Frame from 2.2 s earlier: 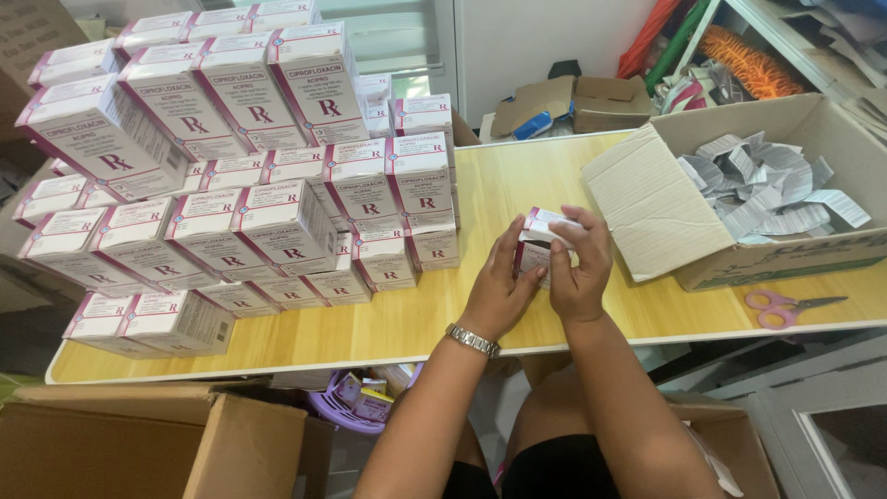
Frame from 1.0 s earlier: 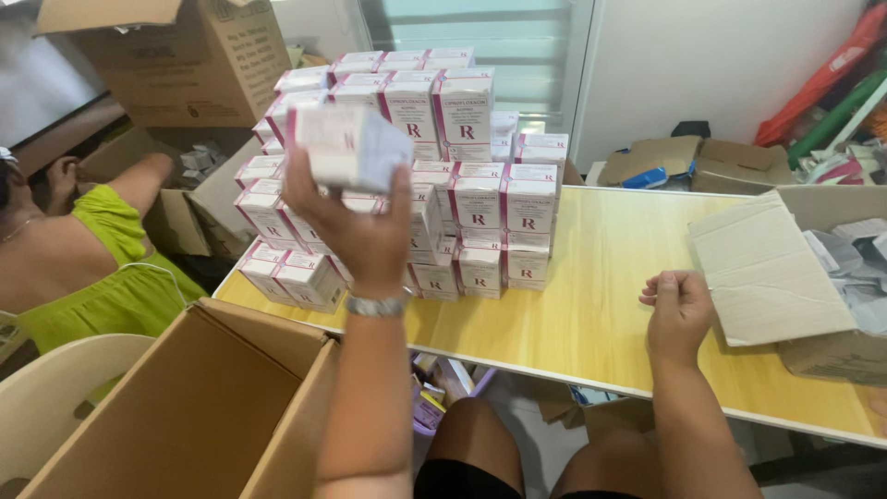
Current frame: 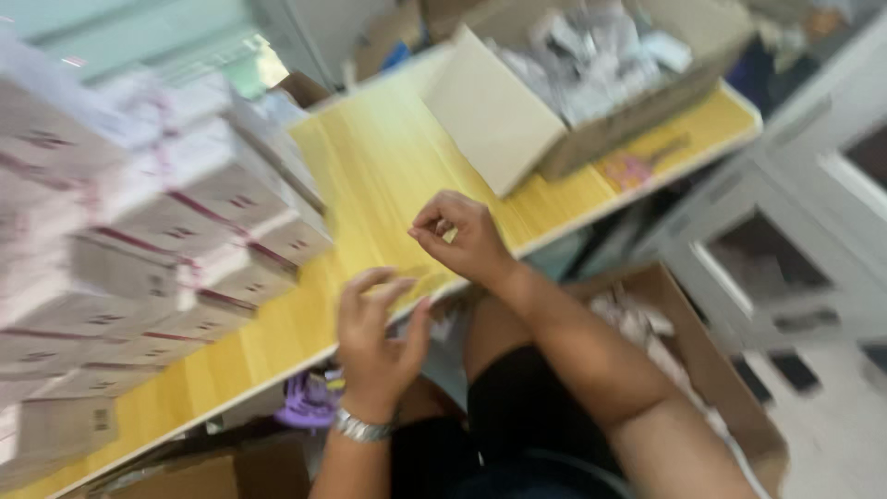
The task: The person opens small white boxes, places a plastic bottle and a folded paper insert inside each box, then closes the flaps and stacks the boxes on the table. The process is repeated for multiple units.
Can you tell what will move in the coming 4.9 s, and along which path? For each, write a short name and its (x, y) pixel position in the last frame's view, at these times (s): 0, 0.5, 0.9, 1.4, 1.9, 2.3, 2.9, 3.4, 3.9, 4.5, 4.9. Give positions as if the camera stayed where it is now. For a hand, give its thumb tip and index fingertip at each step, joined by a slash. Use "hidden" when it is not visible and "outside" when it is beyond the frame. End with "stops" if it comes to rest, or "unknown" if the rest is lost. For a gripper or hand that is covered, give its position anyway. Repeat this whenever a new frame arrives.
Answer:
white and magenta Rx box: hidden hidden hidden hidden hidden (592, 316) (376, 203) (323, 175) (342, 161) (333, 188) (357, 197)
left hand: (415, 301)/(396, 284) (591, 323)/(592, 311) (574, 328)/(576, 325) (583, 329)/(587, 324) (587, 332)/(585, 324) (533, 281)/(591, 305) (377, 213)/(309, 164) (347, 202)/(325, 175) (346, 214)/(345, 172) (369, 225)/(292, 174) (375, 214)/(322, 179)
right hand: (420, 225)/(426, 225) (647, 296)/(646, 291) (610, 372)/(620, 352) (606, 372)/(613, 355) (595, 367)/(602, 365) (647, 320)/(650, 313) (400, 264)/(413, 167) (366, 241)/(360, 164) (367, 209)/(366, 147) (382, 199)/(360, 168) (403, 264)/(389, 200)

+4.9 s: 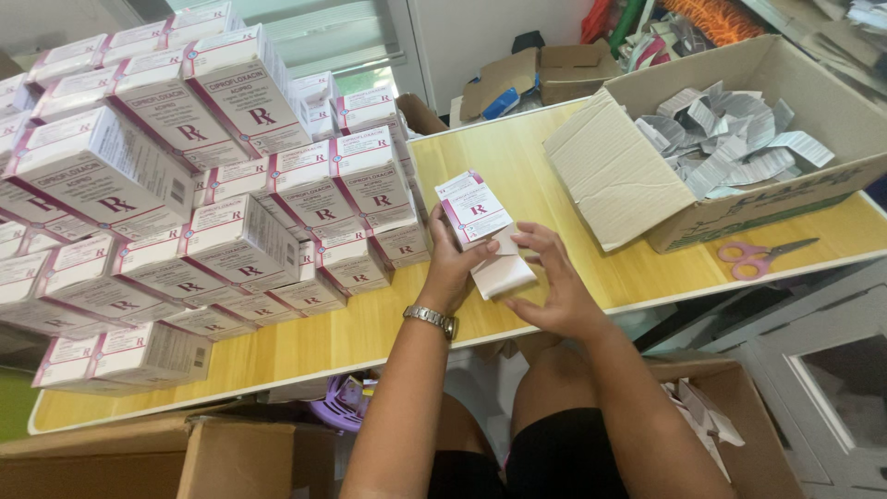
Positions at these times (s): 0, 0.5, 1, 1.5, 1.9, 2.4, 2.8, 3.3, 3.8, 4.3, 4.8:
white and magenta Rx box: (478, 225) (483, 228) (481, 234) (478, 225) (481, 217) (502, 216) (512, 235) (506, 228) (512, 228) (507, 226) (505, 223)
left hand: (493, 246)/(450, 198) (455, 221)/(454, 200) (460, 220)/(459, 200) (475, 231)/(458, 196) (509, 243)/(462, 200) (518, 256)/(509, 230) (519, 255)/(472, 214) (517, 254)/(471, 226) (518, 255)/(476, 199) (513, 248)/(481, 214) (514, 298)/(450, 230)
right hand: (509, 302)/(518, 239) (514, 252)/(510, 237) (511, 269)/(512, 256) (520, 262)/(511, 249) (536, 252)/(526, 229) (516, 262)/(525, 221) (517, 264)/(525, 216) (502, 263)/(525, 206) (511, 253)/(545, 206) (518, 240)/(534, 238) (534, 245)/(576, 210)

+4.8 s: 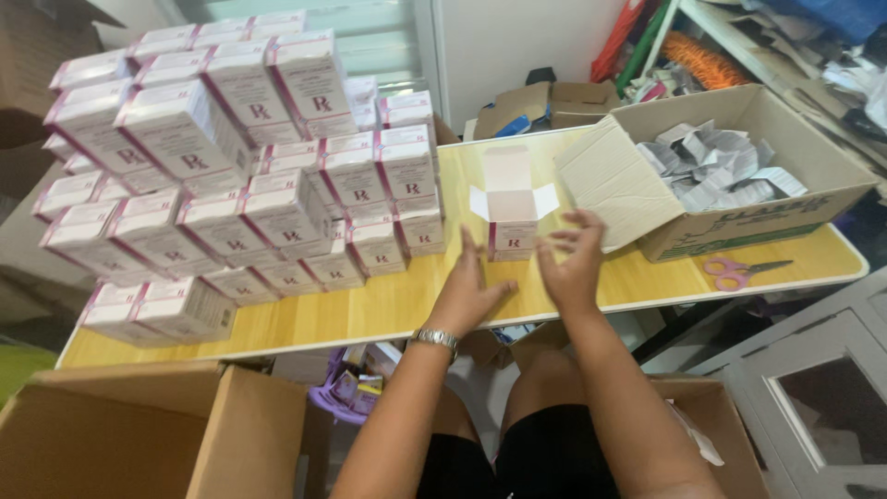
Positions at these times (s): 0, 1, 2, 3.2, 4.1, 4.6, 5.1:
clear plastic bottle: hidden hidden (93, 438) (555, 265) stops
folded paper insert: hidden hidden hidden hidden (687, 144) (715, 56) (487, 272)
left hand: (515, 283)/(463, 220) outside/(158, 494) outside/(73, 389) (512, 254)/(476, 200) (510, 254)/(469, 192) (514, 261)/(459, 192) (507, 266)/(484, 248)
right hand: (535, 237)/(573, 210) outside/(160, 493) outside/(139, 432) (552, 259)/(560, 236) (677, 170)/(671, 160) (722, 60)/(727, 32) (501, 253)/(479, 224)

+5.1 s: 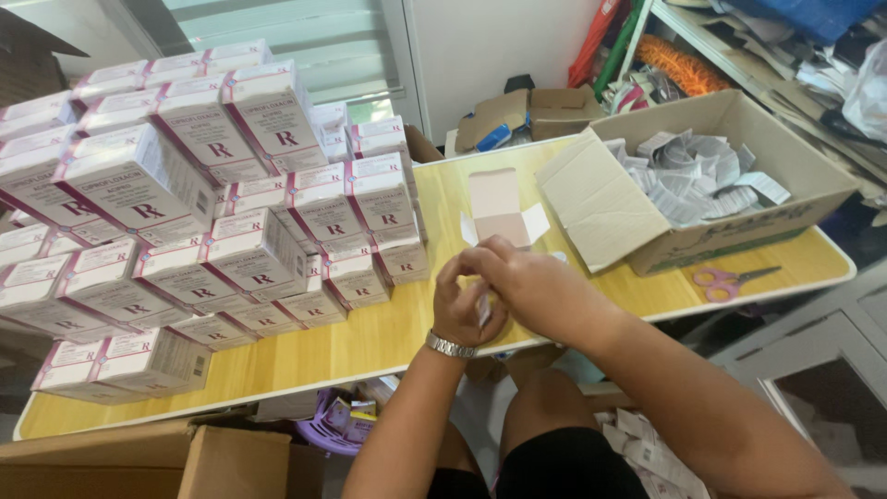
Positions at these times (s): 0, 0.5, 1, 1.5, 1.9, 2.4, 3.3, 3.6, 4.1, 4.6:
white and magenta Rx box: (500, 227) (500, 227) (500, 227) (500, 227) (500, 227) (500, 227) (491, 261) stops
clear plastic bottle: (554, 281) (558, 281) (530, 335) (547, 284) (537, 281) (565, 223) (494, 227) (503, 220) (498, 224) (501, 229)
folded paper insert: (485, 304) (514, 287) (509, 287) (526, 299) (512, 284) (534, 222) (480, 245) stops
left hand: (505, 292)/(480, 278) (489, 281)/(492, 272) (496, 289)/(486, 277) (534, 343)/(508, 288) (533, 316)/(503, 288) (511, 285)/(444, 229) (509, 285)/(471, 234) stops
right hand: (498, 284)/(473, 255) (541, 284)/(569, 249) (526, 327)/(538, 305) (541, 279)/(545, 264) (520, 301)/(548, 259) (530, 248)/(566, 204) (487, 251)/(497, 194) (487, 245)/(501, 198) (483, 244)/(504, 203) (494, 252)/(510, 210)

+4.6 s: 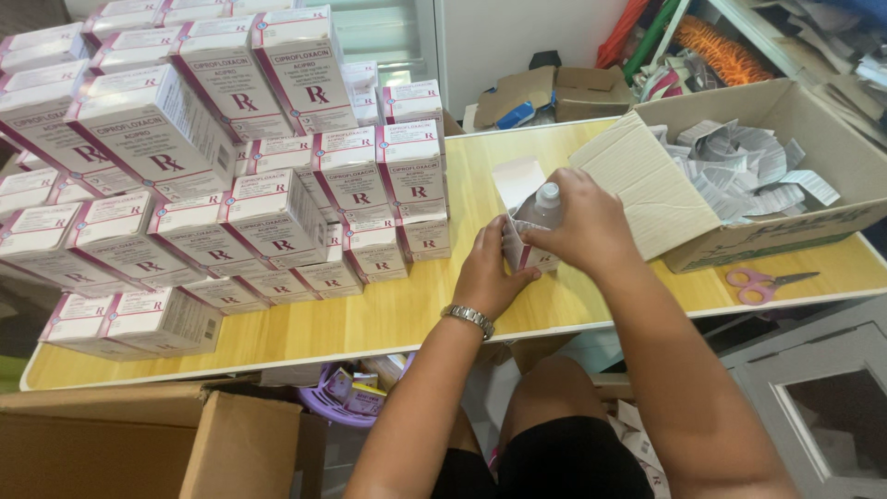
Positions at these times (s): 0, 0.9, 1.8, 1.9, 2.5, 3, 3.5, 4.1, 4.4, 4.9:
clear plastic bottle: (539, 213) (549, 209) (551, 215) (550, 212) (545, 214) (538, 216) (546, 213) (562, 209) (567, 206) (555, 216)
folded paper insert: (523, 226) (522, 214) (523, 223) (526, 222) (532, 223) (528, 229) (544, 235) (532, 224) (552, 233) (535, 227)
left hand: (538, 275)/(502, 216) (540, 276)/(497, 211) (540, 279)/(522, 214) (539, 276)/(523, 215) (540, 278)/(513, 216) (544, 279)/(507, 218) (546, 279)/(517, 221) (551, 278)/(511, 221) (544, 280)/(525, 217) (547, 276)/(522, 220)
right hand: (530, 236)/(551, 194) (540, 199)/(567, 185) (533, 193)/(555, 180) (530, 202)/(555, 178) (533, 234)/(544, 188) (532, 240)/(536, 191) (533, 199)/(529, 193) (569, 174)/(573, 173) (567, 179)/(572, 175) (532, 244)/(554, 192)

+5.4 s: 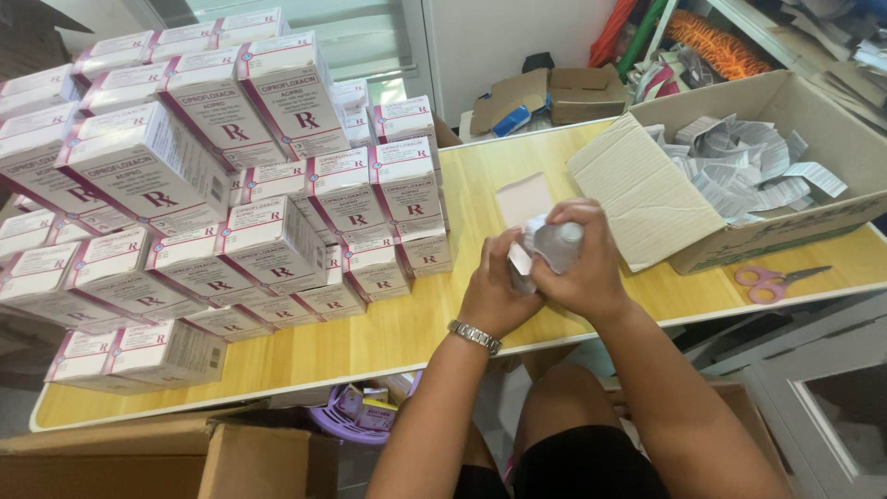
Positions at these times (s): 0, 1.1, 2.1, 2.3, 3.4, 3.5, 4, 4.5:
white and magenta Rx box: (527, 259) (520, 256) (527, 263) (529, 263) (549, 253) stops
folded paper insert: (534, 233) (527, 237) (536, 257) hidden hidden hidden hidden hidden
right hand: (537, 253)/(561, 215) (522, 248)/(556, 209) (529, 251)/(531, 241) (528, 255)/(527, 245) (619, 190)/(610, 181) (601, 203)/(600, 191) (560, 232)/(563, 198) (563, 221)/(589, 185)

